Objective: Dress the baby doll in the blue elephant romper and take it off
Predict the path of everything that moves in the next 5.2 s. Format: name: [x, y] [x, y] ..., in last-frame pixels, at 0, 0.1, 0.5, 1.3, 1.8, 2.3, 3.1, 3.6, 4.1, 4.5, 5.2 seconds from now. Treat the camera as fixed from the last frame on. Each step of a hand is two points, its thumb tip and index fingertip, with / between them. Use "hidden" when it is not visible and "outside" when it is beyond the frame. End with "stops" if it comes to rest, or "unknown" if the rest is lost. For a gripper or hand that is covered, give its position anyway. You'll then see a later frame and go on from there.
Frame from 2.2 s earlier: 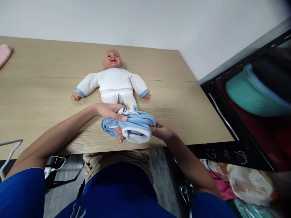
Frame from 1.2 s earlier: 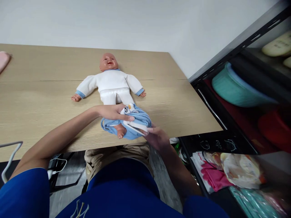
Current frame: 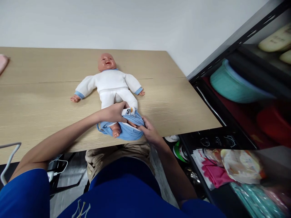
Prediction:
blue elephant romper: [125, 127] [125, 125] [125, 117] [122, 113] [117, 114] [115, 106] [116, 99] [114, 96] [114, 97] [115, 97] [112, 95]
left hand: [126, 121]/[128, 111] [127, 119]/[129, 110] [127, 119]/[126, 114] [116, 118]/[114, 108] [105, 116]/[109, 110] [102, 97]/[102, 97] [101, 88]/[99, 92] [101, 82]/[99, 87] [99, 81]/[97, 86] [98, 81]/[97, 87] [94, 105]/[92, 104]
right hand: [136, 125]/[135, 118] [135, 125]/[138, 114] [137, 115]/[136, 112] [130, 99]/[130, 100] [128, 103]/[129, 102] [125, 93]/[126, 94] [126, 87]/[128, 91] [123, 79]/[126, 85] [127, 86]/[127, 88] [130, 85]/[130, 88] [104, 134]/[102, 110]

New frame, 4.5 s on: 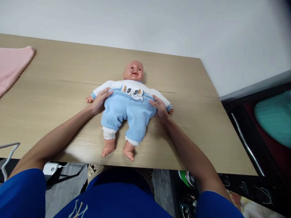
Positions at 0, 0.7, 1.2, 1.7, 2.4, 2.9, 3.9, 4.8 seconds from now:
baby doll in white top: [130, 101] [129, 102] [129, 102] [129, 102] [129, 102] [128, 103] [121, 103] [124, 106]
blue elephant romper: [128, 109] [127, 109] [126, 112] [126, 113] [126, 114] [125, 113] [120, 116] [123, 118]
left hand: [114, 91]/[112, 95] [106, 118]/[103, 114] [106, 145]/[101, 134] [99, 122]/[97, 114] [112, 95]/[109, 96] [110, 95]/[110, 96] [95, 95]/[95, 95] [106, 86]/[103, 90]
right hand: [148, 100]/[147, 101] [110, 152]/[112, 125] [111, 146]/[114, 139] [145, 121]/[148, 113] [108, 83]/[102, 77] [107, 86]/[101, 88] [105, 94]/[109, 90] [117, 86]/[121, 88]

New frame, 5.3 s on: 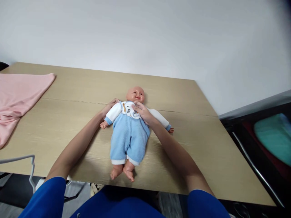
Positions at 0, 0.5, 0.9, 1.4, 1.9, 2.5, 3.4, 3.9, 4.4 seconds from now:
right hand: [131, 105]/[131, 106] [133, 106]/[134, 108] [135, 106]/[138, 109] [145, 114]/[146, 114] [161, 129]/[164, 118] [151, 115]/[155, 111] [158, 113]/[155, 116] [152, 107]/[151, 110] unknown

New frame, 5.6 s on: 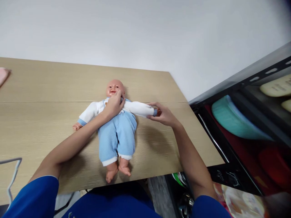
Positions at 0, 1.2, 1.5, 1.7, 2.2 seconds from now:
baby doll in white top: [117, 118] [116, 116] [114, 115] [112, 115] [110, 113]
blue elephant romper: [117, 130] [115, 130] [113, 130] [112, 130] [110, 130]
left hand: [123, 100]/[125, 98] [125, 98]/[121, 97] [118, 97]/[115, 96] [115, 96]/[113, 97] [107, 94]/[107, 90]
right hand: [148, 117]/[147, 107] [130, 122]/[127, 115] [124, 119]/[122, 117] [122, 118]/[119, 116] [125, 108]/[119, 109]

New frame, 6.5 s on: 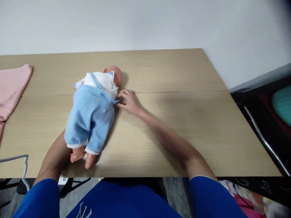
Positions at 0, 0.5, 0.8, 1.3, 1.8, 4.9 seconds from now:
baby doll in white top: hidden hidden hidden [119, 107] [127, 111] [140, 129]
blue elephant romper: [92, 115] [100, 118] [105, 119] [114, 122] [122, 129] [141, 143]
right hand: [116, 104]/[117, 100] [130, 111]/[131, 108] [136, 117]/[137, 113] [137, 119]/[133, 109] [153, 104]/[140, 101] [164, 115]/[155, 114]

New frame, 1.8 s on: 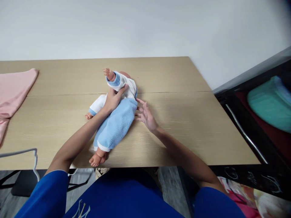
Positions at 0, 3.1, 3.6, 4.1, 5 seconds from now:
baby doll in white top: [123, 107] [134, 121] outside [128, 209] [129, 206]
blue elephant romper: [118, 122] [134, 133] [149, 211] [147, 188] [146, 191]
left hand: [128, 84]/[126, 84] [115, 121]/[108, 114] unknown
right hand: [144, 101]/[135, 99] [154, 108]/[147, 109] outside outside/[132, 217] outside

